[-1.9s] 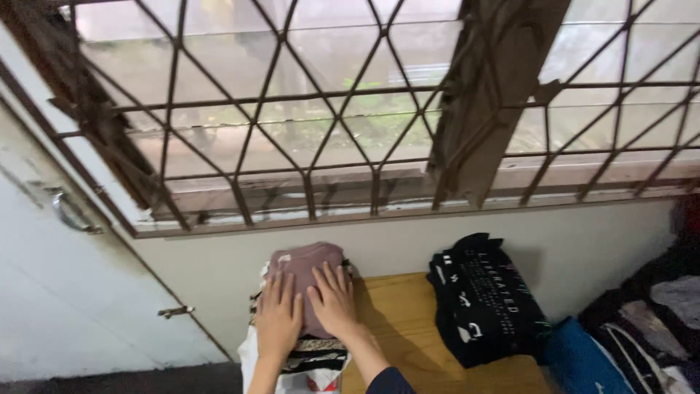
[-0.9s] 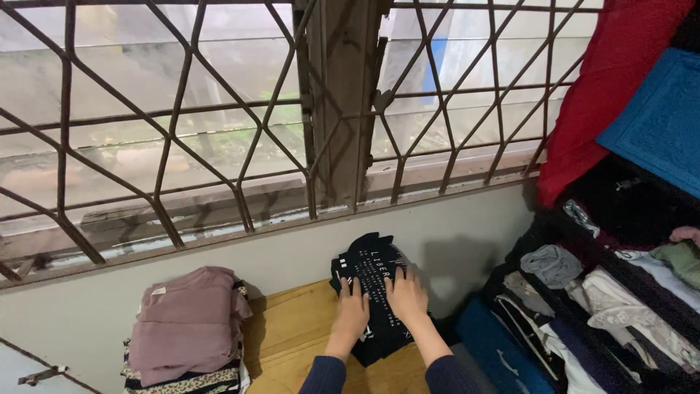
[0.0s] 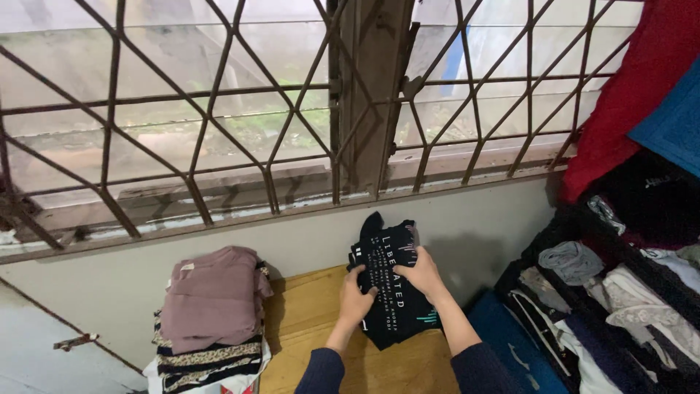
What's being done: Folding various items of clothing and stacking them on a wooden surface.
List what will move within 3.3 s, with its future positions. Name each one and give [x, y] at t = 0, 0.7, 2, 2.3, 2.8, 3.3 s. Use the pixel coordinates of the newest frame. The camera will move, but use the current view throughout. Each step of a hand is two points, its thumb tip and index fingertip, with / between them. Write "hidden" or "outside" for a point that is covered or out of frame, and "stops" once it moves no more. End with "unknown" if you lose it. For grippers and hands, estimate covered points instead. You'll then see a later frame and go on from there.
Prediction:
black LIBERATED T-shirt: [390, 280] [333, 356] [308, 355] [319, 361] [330, 365] [317, 325]
left hand: [375, 289]/[363, 266] [313, 353]/[289, 327] outside/[293, 354] outside/[295, 355] [296, 365]/[294, 348] [285, 321]/[291, 305]
right hand: [394, 269]/[407, 255] [341, 347]/[357, 328] [322, 337]/[323, 312] [324, 367]/[336, 338] outside/[330, 382] [317, 345]/[328, 331]

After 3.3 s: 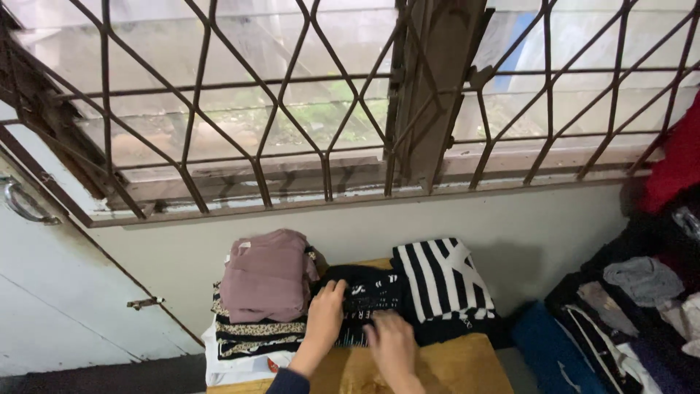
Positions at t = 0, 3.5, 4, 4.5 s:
black LIBERATED T-shirt: [366, 309] [360, 315] [356, 317] [363, 328]
right hand: [363, 329]/[374, 316] [330, 309]/[336, 282] [339, 311]/[346, 287] [333, 311]/[339, 286]

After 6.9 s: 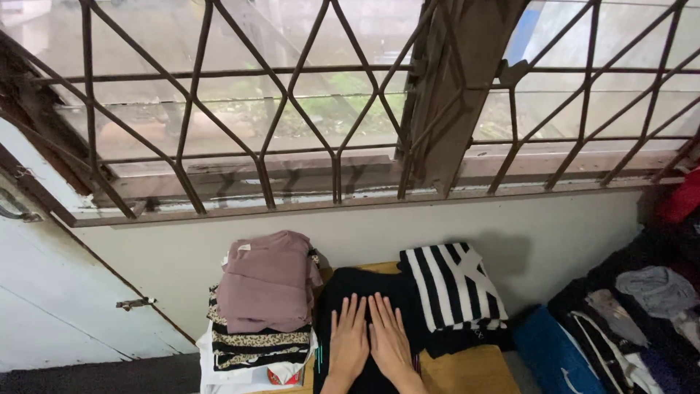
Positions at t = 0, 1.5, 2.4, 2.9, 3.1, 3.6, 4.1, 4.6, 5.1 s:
black LIBERATED T-shirt: [367, 334] [368, 352] [369, 357] [373, 378] [375, 390] [381, 369] [383, 370] [380, 378] [383, 381]
left hand: [365, 331]/[363, 303] [355, 381]/[344, 351] outside unknown
right hand: [372, 327]/[375, 300] [373, 373]/[380, 343] outside unknown

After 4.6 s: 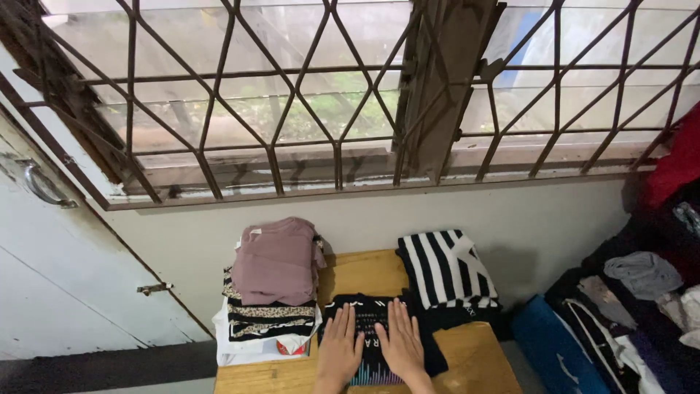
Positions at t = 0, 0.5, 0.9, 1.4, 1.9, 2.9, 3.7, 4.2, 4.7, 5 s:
left hand: [362, 330]/[351, 304] [359, 352]/[350, 324] [373, 338]/[368, 312] [358, 349]/[349, 322] [356, 338]/[347, 313] [374, 332]/[371, 308] [362, 339]/[355, 313] [370, 349]/[361, 323] [364, 364]/[357, 335] [355, 375]/[346, 345]
right hand: [377, 321]/[392, 300] [385, 347]/[398, 319] [378, 335]/[383, 307] [393, 337]/[404, 310] [398, 340]/[410, 312] [379, 330]/[384, 306] [392, 331]/[396, 308] [382, 345]/[388, 321] [377, 359]/[388, 330] [400, 369]/[415, 338]

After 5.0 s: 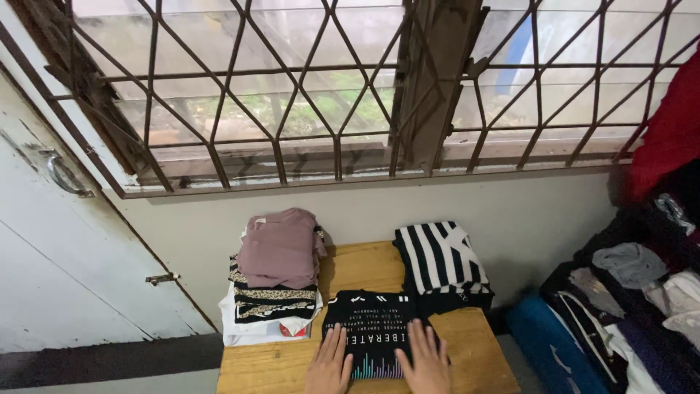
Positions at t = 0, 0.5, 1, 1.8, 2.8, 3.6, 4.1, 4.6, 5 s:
black LIBERATED T-shirt: [378, 336] [378, 336] [376, 331] [363, 341] [361, 297] [349, 277] stops
left hand: [352, 353]/[343, 326] [368, 322]/[364, 300] [372, 319]/[366, 296] [365, 371]/[352, 344] [369, 329]/[355, 303] [361, 290]/[356, 269] [363, 287]/[357, 267] [409, 258]/[397, 246] [420, 258]/[400, 248]
right hand: [394, 347]/[408, 318] [377, 318]/[380, 297] [383, 319]/[396, 296] [384, 339]/[400, 312] [381, 325]/[385, 308] [373, 281]/[379, 267] [371, 284]/[376, 268] [463, 253]/[480, 241] [459, 249]/[476, 247]

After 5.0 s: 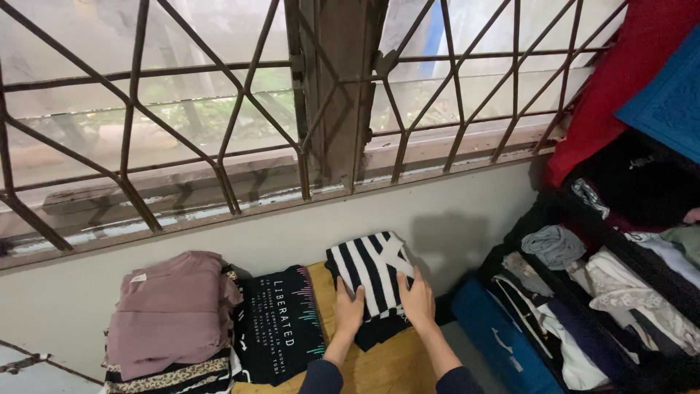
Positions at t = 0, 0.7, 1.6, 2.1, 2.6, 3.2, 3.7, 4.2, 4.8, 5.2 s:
black and white striped sweater: [372, 276] [371, 278] [271, 322] [304, 330] [298, 329] [322, 368] [321, 341] [324, 339] [331, 362] [331, 366]
left hand: [360, 286]/[338, 276] [359, 277]/[344, 272] [262, 346]/[237, 329] [286, 334]/[273, 323] [263, 350]/[253, 338] [284, 386]/[271, 351] [297, 317]/[265, 293] [313, 392]/[279, 363] outside/[280, 381] [291, 382]/[287, 335]
right hand: [400, 273]/[417, 266] [395, 275]/[406, 275] [302, 310]/[323, 278] [326, 370]/[349, 299] [336, 348]/[325, 313] [373, 336]/[373, 315] [345, 305]/[355, 285] outside/[353, 358] outside outside/[357, 350]

